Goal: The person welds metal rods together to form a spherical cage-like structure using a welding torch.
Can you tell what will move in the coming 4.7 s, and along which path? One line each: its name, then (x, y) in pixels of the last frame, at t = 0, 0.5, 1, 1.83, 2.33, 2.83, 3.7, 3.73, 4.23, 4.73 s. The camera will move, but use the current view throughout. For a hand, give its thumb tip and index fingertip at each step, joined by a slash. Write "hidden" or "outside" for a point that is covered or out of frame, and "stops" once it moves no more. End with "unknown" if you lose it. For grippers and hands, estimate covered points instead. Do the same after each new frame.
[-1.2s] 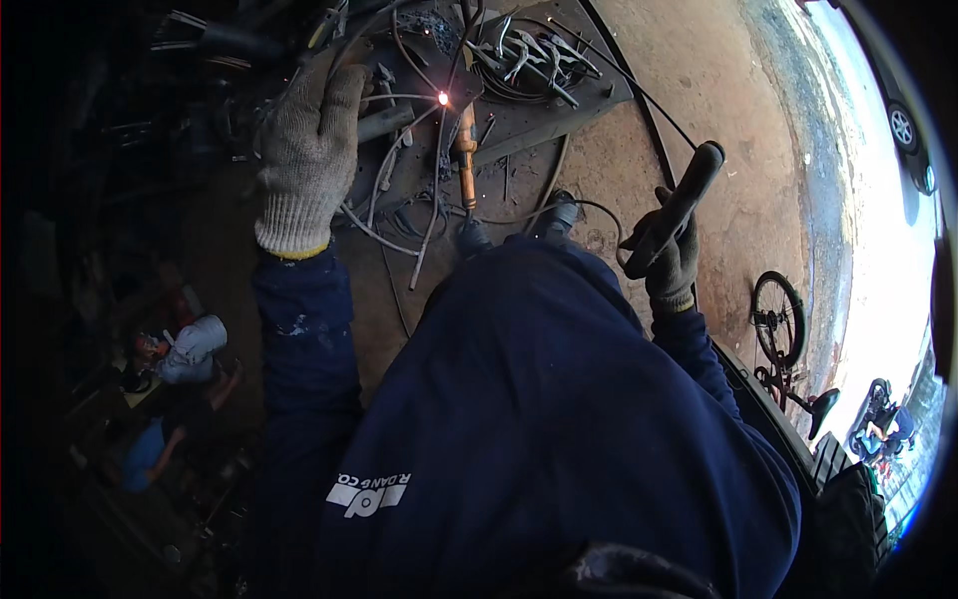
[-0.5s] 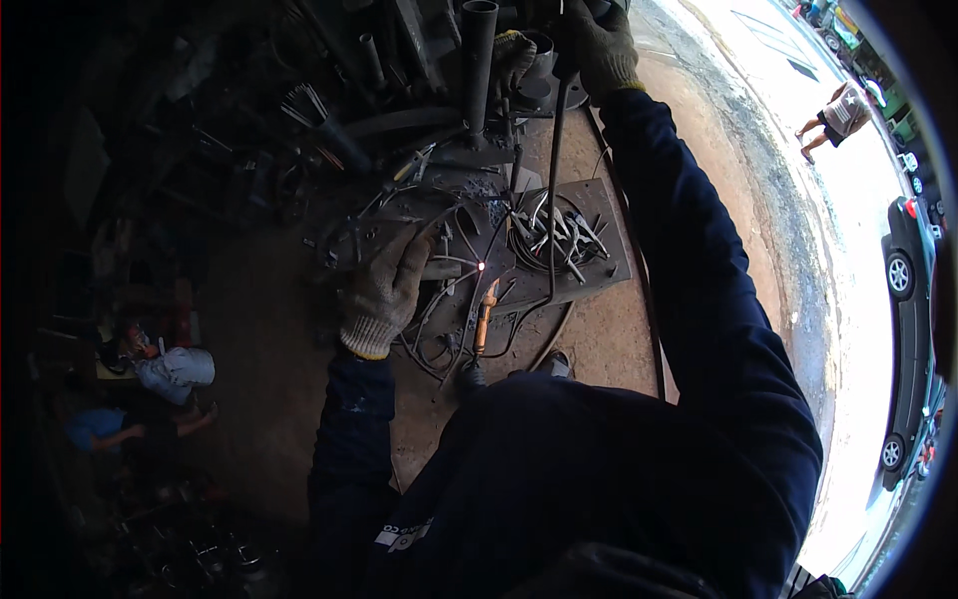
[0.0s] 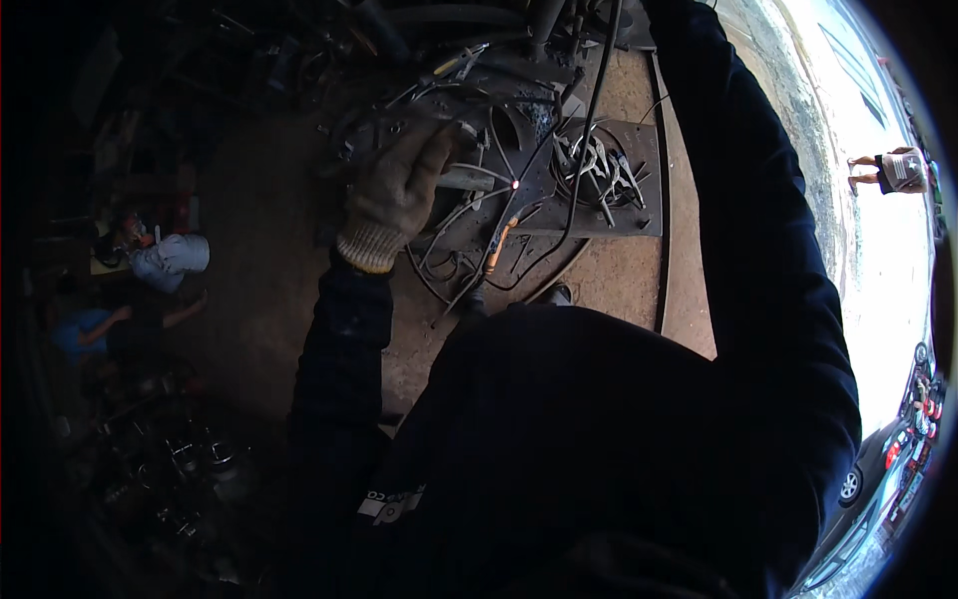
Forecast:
round welded metal rod frame: (461, 202) (416, 160) (459, 176) (288, 195) (219, 240) (180, 233) (161, 174) (160, 167) (133, 127) (158, 52)
left hand: (452, 137)/(455, 125) (304, 138)/(336, 123) (358, 171)/(387, 151) (257, 191)/(278, 173) (157, 269)/(172, 237) (139, 279)/(132, 243) (159, 219)/(153, 212) (158, 212)/(152, 206) (124, 161)/(124, 160) (137, 86)/(139, 83)
right hand: outside (667, 118)/(646, 102) (546, 308)/(513, 218) (297, 308)/(327, 217) (292, 265)/(287, 241) (235, 259)/(234, 252) (184, 203)/(182, 206) (182, 200)/(181, 204) (203, 112)/(216, 113) (220, 24)/(235, 9)

